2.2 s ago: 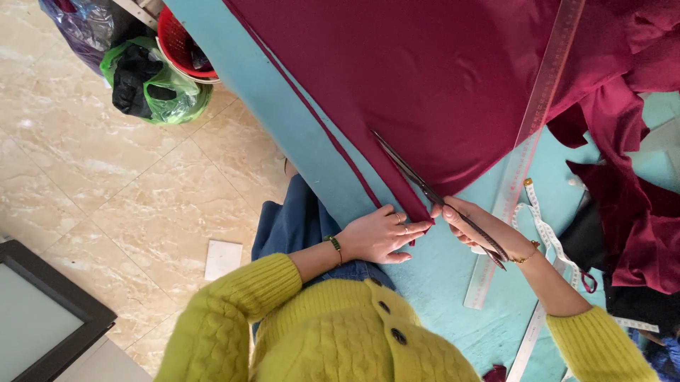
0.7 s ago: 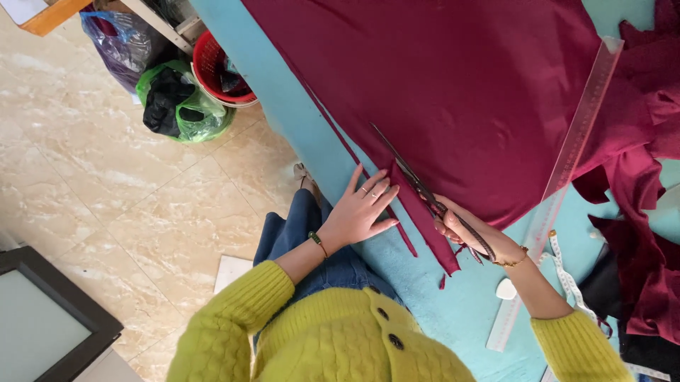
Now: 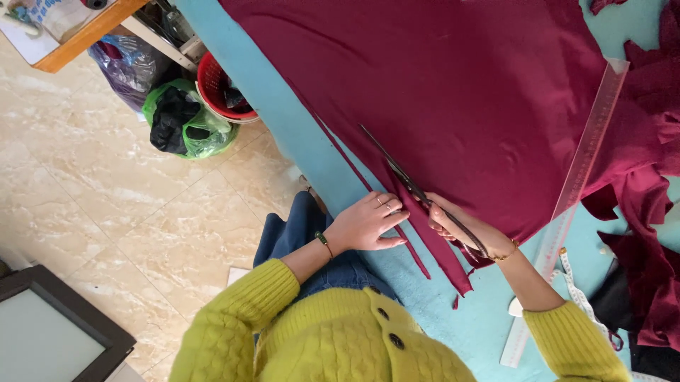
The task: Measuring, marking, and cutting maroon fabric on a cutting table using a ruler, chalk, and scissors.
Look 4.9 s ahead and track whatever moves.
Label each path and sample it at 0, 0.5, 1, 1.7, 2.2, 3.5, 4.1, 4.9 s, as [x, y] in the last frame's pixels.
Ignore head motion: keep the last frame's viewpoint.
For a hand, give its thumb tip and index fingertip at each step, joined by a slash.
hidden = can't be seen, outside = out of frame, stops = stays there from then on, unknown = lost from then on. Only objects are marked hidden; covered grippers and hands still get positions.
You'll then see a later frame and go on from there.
large metal tailor's scissors: [423, 198] [407, 179] [394, 166] [378, 147] [372, 135] [352, 201] [282, 239] [228, 113]
narrow maroon fabric strip: [409, 207] [393, 189] stops
left hand: [407, 240]/[406, 215] [405, 241]/[401, 219] [400, 242]/[397, 219] [397, 240]/[392, 222] [370, 175]/[365, 152] [338, 199]/[343, 185] [265, 199]/[270, 187] [266, 52]/[273, 36]
right hand: [432, 205]/[416, 209] [412, 184]/[405, 196] [396, 168]/[399, 182] [378, 145]/[377, 156] [371, 136]/[372, 152] [355, 229]/[344, 212] [301, 259]/[266, 252] [215, 121]/[219, 116]

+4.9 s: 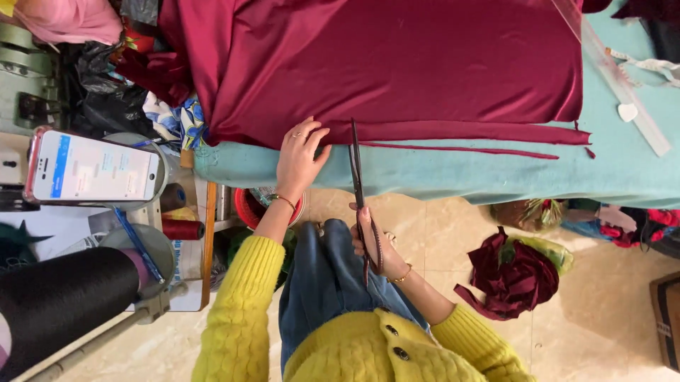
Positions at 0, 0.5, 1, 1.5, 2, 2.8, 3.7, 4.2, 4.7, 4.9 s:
large metal tailor's scissors: [359, 196] [356, 196] [439, 209] [485, 214] [650, 165] [629, 98] [629, 86] [612, 96] stops
narrow maroon fabric strip: [467, 131] [467, 131] [467, 131] [493, 129] outside [510, 33] [522, 29] stops
thin maroon fabric trimming: [467, 150] [467, 150] [467, 150] [488, 148] [661, 26] [558, 91] [557, 90] [555, 94] stops
left hand: [329, 145]/[327, 130] [330, 142]/[326, 133] [335, 136]/[330, 125] [413, 137]/[407, 132] outside [563, 25]/[552, 9] [589, 22]/[568, 2] [592, 23]/outside stops
right hand: [366, 205]/[350, 207] [358, 205]/[346, 215] [438, 219]/[420, 212] [479, 232]/[470, 218] [637, 176]/[623, 168] [661, 124]/[607, 113] [671, 105]/[596, 104] [629, 118]/[591, 106] [636, 121]/[587, 113] [639, 120]/[589, 111]

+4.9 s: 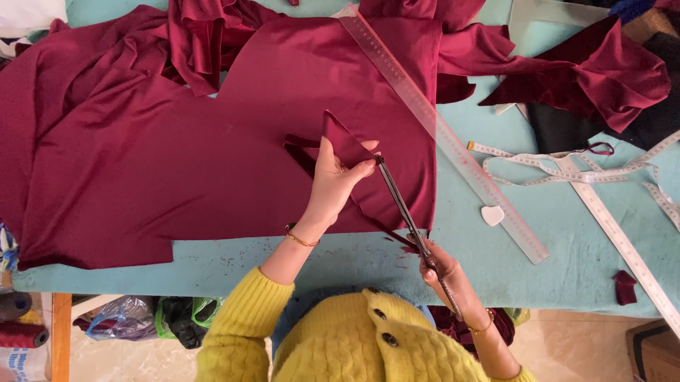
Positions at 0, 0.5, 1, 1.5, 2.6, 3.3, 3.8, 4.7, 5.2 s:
large metal tailor's scissors: [415, 233] [531, 217] [559, 209] [529, 216] stops
narrow maroon fabric strip: [340, 143] [315, 158] [280, 162] [284, 168] [171, 236] [164, 151] stops
thin maroon fabric trimming: [371, 219] [365, 216] [365, 216] [365, 216] [457, 244] [373, 234] [401, 246] [343, 241] [228, 282]
left hand: [372, 163]/[354, 130] [300, 153]/[302, 159] [239, 167]/[236, 161] [288, 179]/[282, 180] [143, 249]/[128, 234] [223, 239]/[214, 221] [233, 227]/[224, 229] [280, 243]/[284, 227] [234, 268]/[243, 259]
right hand: [429, 270]/[409, 236] [509, 243]/[537, 220] [561, 247]/[579, 217] [444, 240]/[450, 222] [436, 261]/[450, 264] [391, 235]/[396, 233] [443, 260]/[449, 261] [399, 256]/[406, 243] [227, 301]/[218, 293]

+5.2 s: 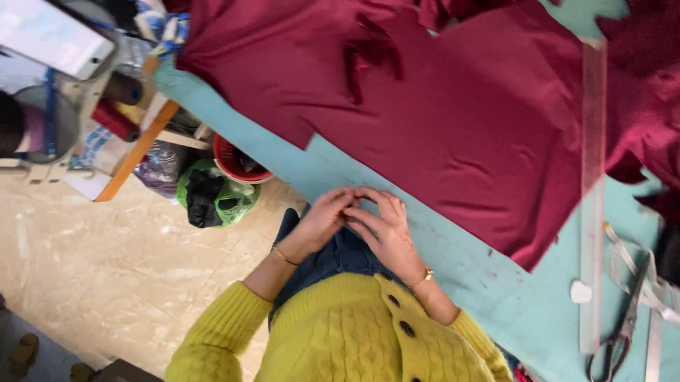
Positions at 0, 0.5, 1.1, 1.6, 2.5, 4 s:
large maroon fabric sheet: [404, 101] [404, 101] [404, 101] [424, 69] hidden [614, 144]
narrow maroon fabric strip: [370, 55] [370, 55] [362, 51] [377, 138] hidden [270, 95]
thin maroon fabric trimming: [353, 204] [213, 155] hidden hidden hidden hidden
left hand: [350, 194]/[359, 191] [213, 154]/[218, 151] [232, 95]/[228, 81] [337, 63]/[324, 57] [346, 65]/[347, 32] [276, 41]/[257, 19]
right hand: [353, 220]/[354, 208] [343, 157]/[343, 141] [342, 70]/[360, 26] [366, 129]/[400, 86] unknown

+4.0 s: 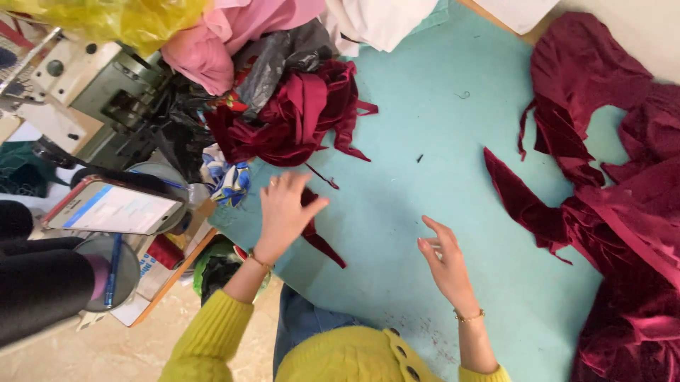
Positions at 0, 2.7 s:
narrow maroon fabric strip: [316, 233] [297, 205]
long maroon velvet piece: [297, 111] [469, 215]
left hand: [329, 199]/[312, 178] outside
right hand: [421, 241]/[423, 220] outside

